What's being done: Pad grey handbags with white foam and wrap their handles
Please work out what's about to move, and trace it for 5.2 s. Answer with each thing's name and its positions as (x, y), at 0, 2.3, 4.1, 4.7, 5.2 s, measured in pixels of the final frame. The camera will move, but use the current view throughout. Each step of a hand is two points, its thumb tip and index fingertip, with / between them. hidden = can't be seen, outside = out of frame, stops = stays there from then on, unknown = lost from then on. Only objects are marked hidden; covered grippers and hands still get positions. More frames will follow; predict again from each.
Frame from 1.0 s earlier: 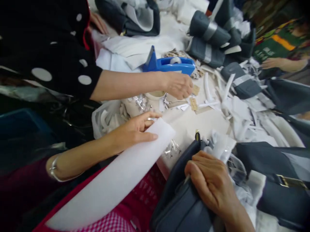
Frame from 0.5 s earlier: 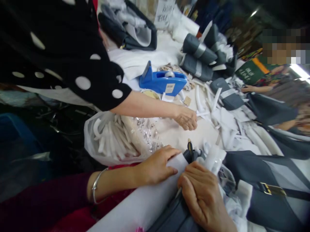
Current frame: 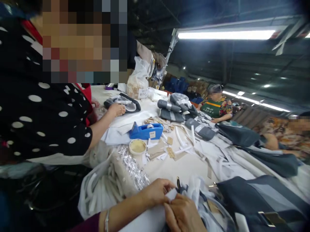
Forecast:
white foam strip: (149, 219) (154, 214) hidden (162, 219) (164, 224)
grey handbag with wrapped handles: (186, 222) outside outside outside outside
left hand: (172, 209)/(178, 193) (161, 221)/(164, 228) unknown
right hand: (166, 205)/(170, 224) (165, 202)/(171, 222) (164, 213)/(167, 216) (167, 213)/(168, 227) unknown

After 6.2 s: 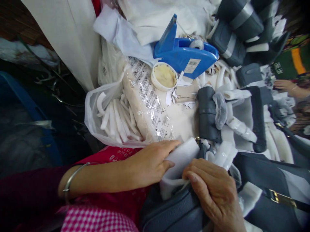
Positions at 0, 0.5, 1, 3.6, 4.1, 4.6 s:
white foam strip: (178, 166) (185, 168) (180, 154) hidden hidden hidden
grey handbag with wrapped handles: (174, 211) (186, 211) (176, 219) outside outside outside
left hand: (175, 164)/(186, 146) (192, 176)/(205, 160) (169, 171)/(180, 167) outside/(236, 207) unknown
right hand: (191, 175)/(187, 188) (191, 176)/(192, 191) (177, 164)/(182, 179) outside unknown

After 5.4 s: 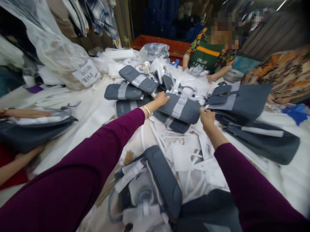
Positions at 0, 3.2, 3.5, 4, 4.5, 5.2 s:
grey handbag with wrapped handles: (180, 107) hidden hidden (177, 113) stops

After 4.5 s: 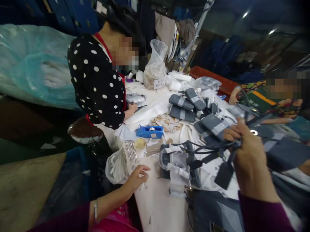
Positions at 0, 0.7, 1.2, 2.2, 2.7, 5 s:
grey handbag with wrapped handles: (179, 164) (179, 164) (179, 164) (190, 158) (196, 156) hidden
bunch of grey strap tags: outside (165, 139) stops
left hand: (147, 180)/(150, 172) (146, 157)/(148, 153) (158, 152)/(159, 154) (178, 150)/(179, 154) (181, 149)/(181, 140) (135, 189)/(139, 186)

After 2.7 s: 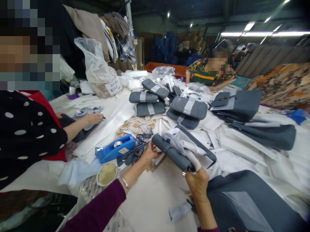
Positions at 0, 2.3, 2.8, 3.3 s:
left hand: (161, 153)/(157, 140) outside (131, 216)/(141, 210) unknown

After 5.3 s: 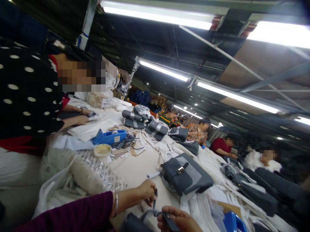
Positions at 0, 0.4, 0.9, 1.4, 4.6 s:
grey leather tag with strap: (166, 218) (167, 201) (163, 199) (163, 214) (165, 202)
left hand: (157, 203)/(156, 198) (163, 193)/(163, 190) (159, 190)/(160, 187) (158, 191)/(159, 187) (161, 197)/(159, 190)

